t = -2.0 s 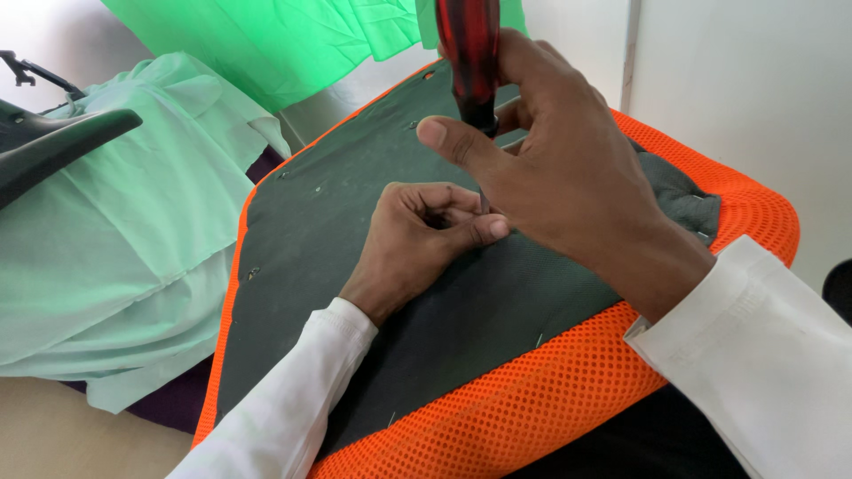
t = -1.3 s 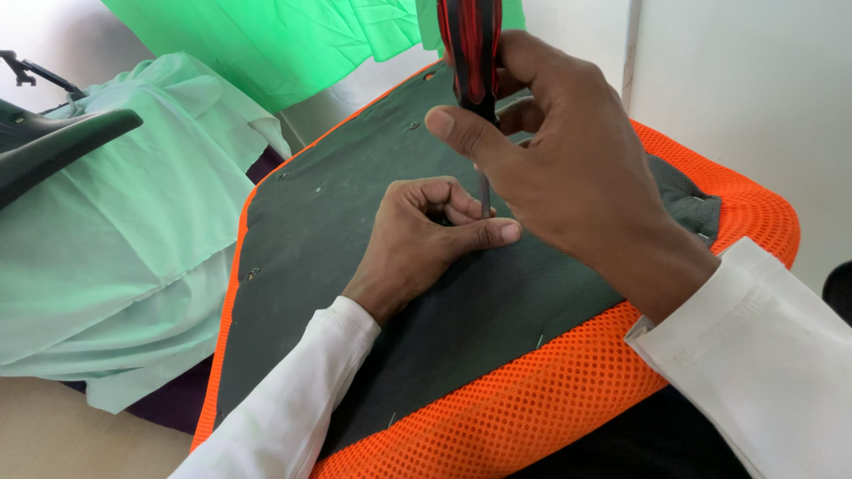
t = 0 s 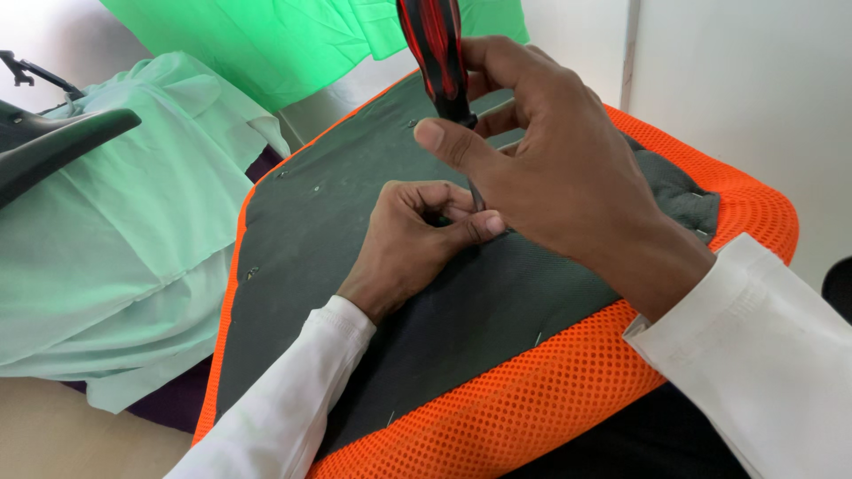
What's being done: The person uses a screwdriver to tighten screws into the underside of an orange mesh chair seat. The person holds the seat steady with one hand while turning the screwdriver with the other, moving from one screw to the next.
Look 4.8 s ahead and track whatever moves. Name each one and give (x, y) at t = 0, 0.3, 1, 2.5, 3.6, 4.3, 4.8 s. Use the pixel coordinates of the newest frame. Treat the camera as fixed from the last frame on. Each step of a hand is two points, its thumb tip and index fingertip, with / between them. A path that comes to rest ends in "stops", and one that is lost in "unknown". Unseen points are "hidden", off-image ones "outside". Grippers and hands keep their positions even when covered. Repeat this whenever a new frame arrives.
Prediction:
right hand: (424, 130)/(442, 63) (446, 122)/(443, 59) (427, 133)/(436, 86) (419, 127)/(446, 73) (423, 128)/(446, 85) (441, 114)/(446, 70) (432, 110)/(448, 68)

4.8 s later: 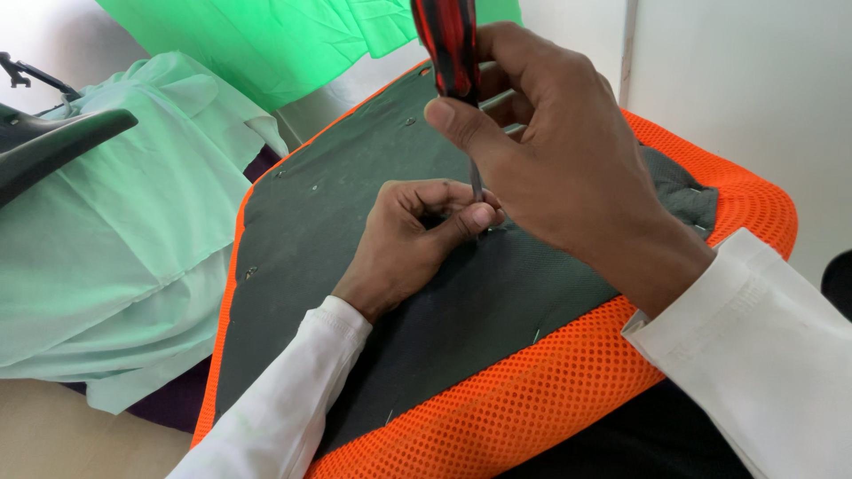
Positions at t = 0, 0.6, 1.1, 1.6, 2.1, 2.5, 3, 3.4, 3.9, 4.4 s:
red and black screwdriver: (457, 85) (449, 83) (452, 83) (455, 85) (460, 79) (418, 106) (458, 88) (444, 93) (479, 96) (488, 95)
left hand: (489, 214)/(493, 209) (495, 217)/(498, 208) (495, 218)/(496, 209) (494, 219)/(496, 214) (495, 218)/(498, 208) (492, 214)/(487, 216) (497, 219)/(504, 215) (499, 228)/(481, 223) (497, 225)/(494, 210) (493, 219)/(493, 206)
right hand: (431, 108)/(446, 66) (436, 107)/(444, 43) (446, 111)/(450, 52) (437, 110)/(446, 64) (446, 105)/(456, 40) (456, 94)/(435, 54) (440, 113)/(447, 76) (432, 115)/(445, 70) (425, 113)/(447, 70) (423, 113)/(453, 78)

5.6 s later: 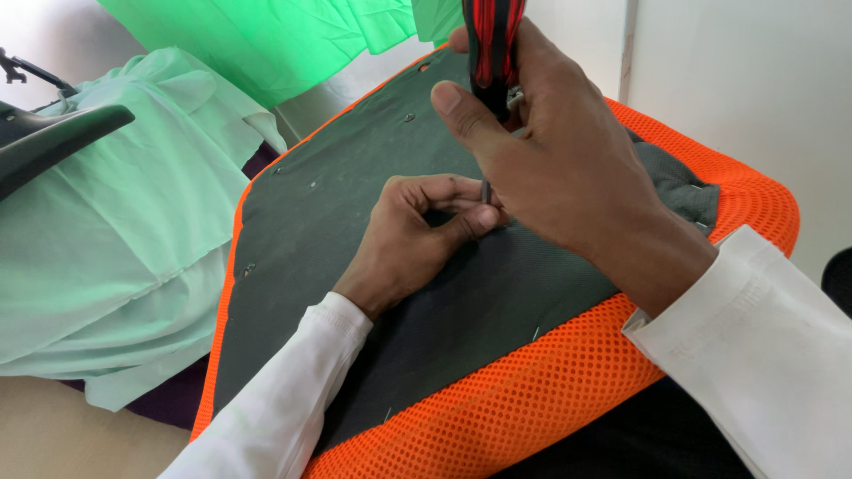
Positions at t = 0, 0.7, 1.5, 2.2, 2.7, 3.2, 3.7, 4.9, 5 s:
red and black screwdriver: (491, 88) (499, 90) (503, 95) (496, 94) (535, 79) (558, 101) (541, 89) (509, 109) (515, 105)
orange mesh chair seat: (477, 266) (477, 266) (477, 266) (477, 266) (453, 254) (453, 252) (437, 226) (415, 221) (414, 223)
long silver screw: hidden hidden (342, 309) (329, 274) (244, 305) (249, 313) (205, 290) (153, 283) (146, 284)
left hand: (494, 216)/(503, 200) (426, 284)/(416, 196) (358, 316)/(322, 309) (320, 280)/(317, 283) (250, 308)/(261, 317) (245, 320)/(262, 327) (201, 299)/(214, 309) (150, 290)/(171, 303) (146, 287)/(168, 302)
right hand: (439, 94)/(460, 56) (446, 91)/(468, 60) (446, 90)/(468, 73) (442, 102)/(469, 78) (492, 104)/(533, 112) (521, 126)/(554, 159) (508, 112)/(538, 137) (493, 94)/(509, 109) (510, 90)/(524, 104)

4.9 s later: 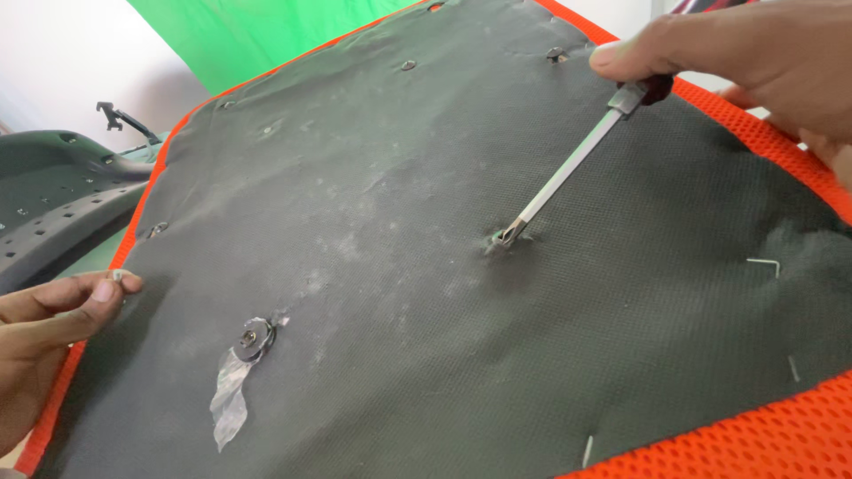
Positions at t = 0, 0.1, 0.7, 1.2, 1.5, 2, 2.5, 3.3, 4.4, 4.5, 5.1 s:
red and black screwdriver: (636, 93) (644, 91) (685, 94) (677, 95) (672, 90) (683, 121) (654, 123) (761, 43) outside outside outside
orange mesh chair seat: (453, 253) (452, 254) (449, 257) (443, 256) (434, 255) (462, 271) (452, 266) (473, 253) (557, 466) stops
long silver screw: (117, 275) (107, 276) (80, 260) (76, 260) (76, 273) (153, 283) (162, 279) (56, 249) (415, 236) (448, 224) (488, 239)
left hand: (107, 286)/(139, 303) (102, 281)/(136, 301) (79, 276)/(120, 296) (63, 278)/(109, 300) (74, 280)/(108, 301) (149, 294)/(168, 303) (154, 289)/(173, 295) (40, 263)/(77, 266) (421, 264)/(418, 275) (466, 256)/(469, 258) (513, 277)/(494, 262)
right hand: (614, 64)/(634, 95) (642, 65)/(659, 92) (655, 74)/(678, 87) (646, 71)/(669, 85) (640, 52)/(665, 72) (640, 90)/(665, 118) (613, 99)/(644, 125) outside/(724, 81) (588, 35)/(627, 122) (588, 2)/(628, 95) outside/(656, 7)

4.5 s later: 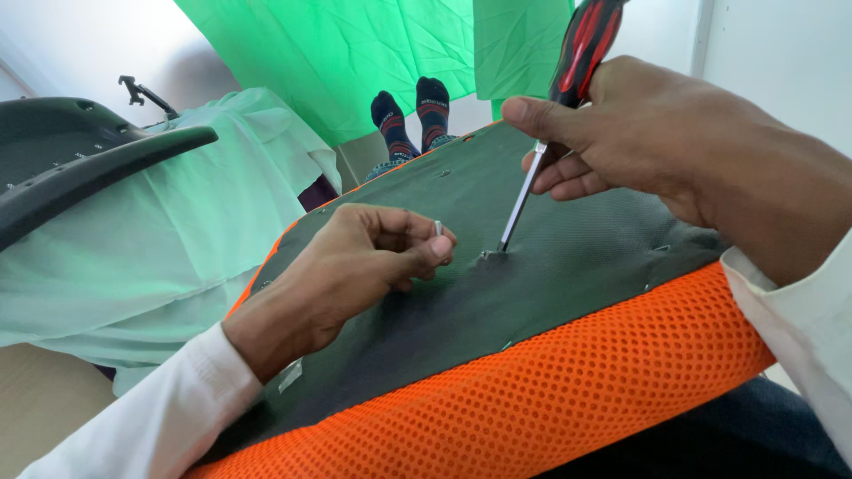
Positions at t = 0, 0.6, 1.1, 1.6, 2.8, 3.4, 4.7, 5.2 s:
red and black screwdriver: (564, 97) (577, 68) (571, 84) (519, 113) (444, 144) (448, 114) (436, 77) (442, 71)
long silver screw: (438, 229) (462, 237) (458, 240) hidden hidden hidden hidden (450, 237)
small cross-head screw: (485, 254) (485, 254) (485, 254) (485, 254) hidden hidden (476, 270) (477, 270)
left hand: (449, 247)/(451, 252) (477, 259)/(466, 252) (469, 260)/(465, 238) (423, 254)/(465, 258) (483, 247)/(485, 235) (495, 250)/(490, 251) (490, 250)/(488, 239) (490, 257)/(467, 270)
right hand: (512, 110)/(544, 155) (519, 68)/(550, 112) (523, 88)/(544, 105) (468, 123)/(497, 121) (390, 191)/(449, 121) (431, 133)/(444, 65) (403, 87)/(437, 39) (415, 78)/(441, 19)

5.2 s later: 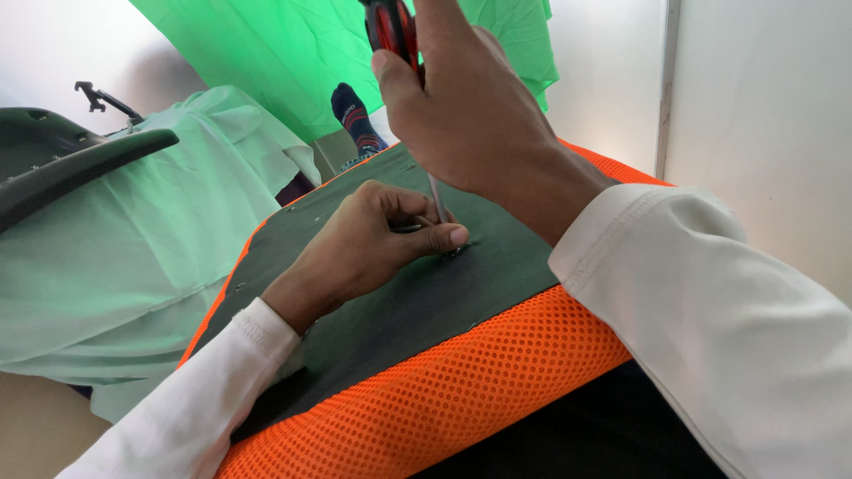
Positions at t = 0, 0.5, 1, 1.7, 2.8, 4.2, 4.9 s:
red and black screwdriver: (402, 53) (414, 73) (381, 97) (393, 86) (396, 88) (407, 66) (407, 75)
left hand: (464, 238)/(442, 253) (460, 233)/(425, 253) (458, 227)/(434, 250) (457, 226)/(441, 229) (464, 229)/(434, 246) (463, 216)/(474, 221) (468, 229)/(459, 235)
right hand: (375, 61)/(397, 0) (393, 94)/(427, 41) (362, 117)/(378, 25) (376, 99)/(396, 64) (374, 104)/(409, 103) (368, 69)/(407, 63) (373, 73)/(410, 59)

